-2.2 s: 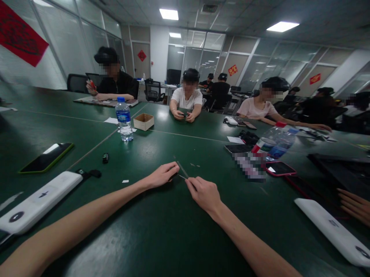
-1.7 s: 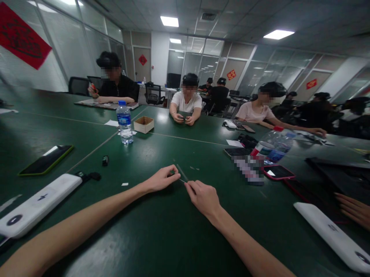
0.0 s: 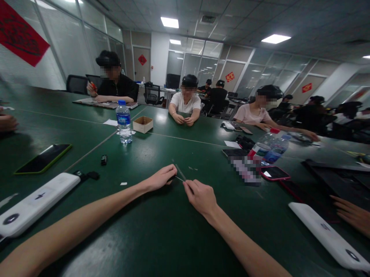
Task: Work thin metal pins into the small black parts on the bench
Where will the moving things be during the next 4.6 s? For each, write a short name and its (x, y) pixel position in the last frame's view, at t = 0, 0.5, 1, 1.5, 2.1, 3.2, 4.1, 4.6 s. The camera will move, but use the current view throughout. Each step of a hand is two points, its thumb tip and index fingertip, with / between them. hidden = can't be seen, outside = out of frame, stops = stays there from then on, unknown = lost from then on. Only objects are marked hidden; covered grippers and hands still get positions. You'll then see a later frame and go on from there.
thin metal pin tool: (182, 180) (182, 182) (182, 181) (181, 183) (175, 191) (182, 182) (183, 179) (182, 179)
left hand: (179, 170)/(175, 176) (178, 171)/(175, 176) (177, 170)/(175, 176) (177, 172)/(174, 177) (177, 171)/(173, 177) (177, 171)/(175, 178) (176, 170)/(177, 166) (177, 180)/(176, 174)
right hand: (186, 185)/(185, 185) (185, 185)/(185, 187) (185, 185)/(185, 187) (184, 186)/(184, 188) (179, 193)/(179, 194) (185, 187)/(184, 186) (186, 183)/(187, 185) (186, 184)/(186, 186)

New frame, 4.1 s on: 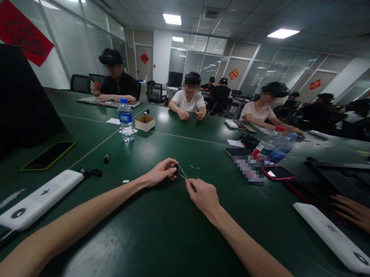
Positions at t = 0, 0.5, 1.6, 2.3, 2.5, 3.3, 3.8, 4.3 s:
left hand: (177, 169)/(178, 164) (178, 178)/(178, 172) (179, 179)/(181, 175) (181, 179)/(181, 175) (181, 178)/(181, 173) (180, 178)/(181, 171) (180, 177)/(182, 171) (180, 174)/(183, 168)
right hand: (188, 181)/(188, 184) (188, 182)/(188, 185) (190, 181)/(191, 183) (190, 181)/(190, 183) (190, 179)/(191, 181) (190, 181)/(190, 177) (190, 181)/(187, 174) (190, 180)/(188, 173)

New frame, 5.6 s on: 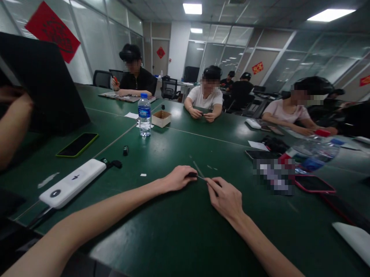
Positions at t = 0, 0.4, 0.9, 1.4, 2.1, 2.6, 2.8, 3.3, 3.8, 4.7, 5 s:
small black plastic part: (191, 175) (191, 175) (192, 176) (192, 175) (193, 179) (196, 183) (197, 183) (196, 183) stops
thin metal pin tool: (202, 178) (203, 178) (204, 179) (203, 177) (203, 182) stops
left hand: (197, 178)/(198, 176) (197, 178)/(197, 175) (197, 179)/(199, 175) (197, 178)/(199, 175) (197, 183)/(198, 180) (198, 186)/(199, 184) stops
right hand: (209, 184)/(206, 178) (208, 182)/(206, 179) (209, 184)/(206, 180) (207, 184)/(206, 178) (206, 185)/(208, 186) (204, 184)/(210, 190) (205, 185)/(210, 192) (206, 186)/(211, 191) (206, 186)/(210, 191) (205, 187)/(209, 190) (205, 185)/(208, 188)

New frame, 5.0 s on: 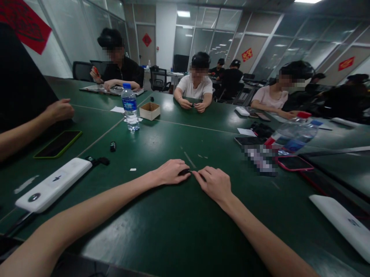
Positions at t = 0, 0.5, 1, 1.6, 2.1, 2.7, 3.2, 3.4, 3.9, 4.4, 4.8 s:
left hand: (190, 175)/(189, 172) (190, 174)/(189, 172) (191, 177)/(183, 175) (190, 181)/(182, 178) (191, 177)/(183, 174) (191, 175)/(185, 173) (190, 169)/(184, 170) (189, 168)/(183, 168) (188, 168)/(183, 168) (189, 170)/(183, 170) (190, 172)/(184, 171)
right hand: (195, 174)/(199, 176) (195, 173)/(198, 175) (194, 176)/(197, 177) (197, 176)/(198, 178) (193, 177)/(195, 177) (198, 173)/(196, 172) (198, 172)/(195, 171) (198, 172)/(194, 168) (195, 172)/(197, 171) (195, 171)/(199, 176) (194, 173)/(200, 178)

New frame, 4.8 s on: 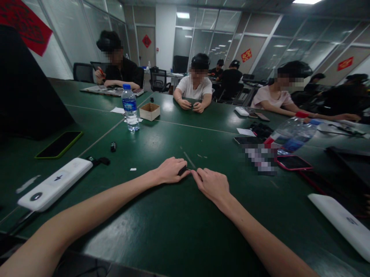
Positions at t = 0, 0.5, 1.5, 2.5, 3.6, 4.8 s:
left hand: (190, 172)/(184, 170) (190, 174)/(184, 172) (190, 179)/(181, 177) (191, 177)/(183, 175) (191, 177)/(183, 175) (190, 171)/(193, 167)

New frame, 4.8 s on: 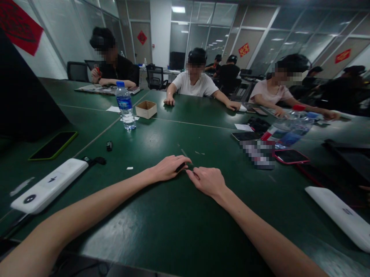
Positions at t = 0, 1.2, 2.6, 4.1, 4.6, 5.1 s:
thin metal pin tool: (190, 168) (190, 166) (190, 165) (190, 167) (189, 171) (172, 188)
left hand: (187, 168)/(191, 164) (186, 167)/(186, 159) (184, 167)/(185, 161) (189, 170)/(182, 168) stops
right hand: (188, 171)/(196, 177) (191, 167)/(200, 176) (192, 166)/(199, 174) (190, 169)/(198, 174) (189, 171)/(197, 177) (172, 190)/(182, 189)

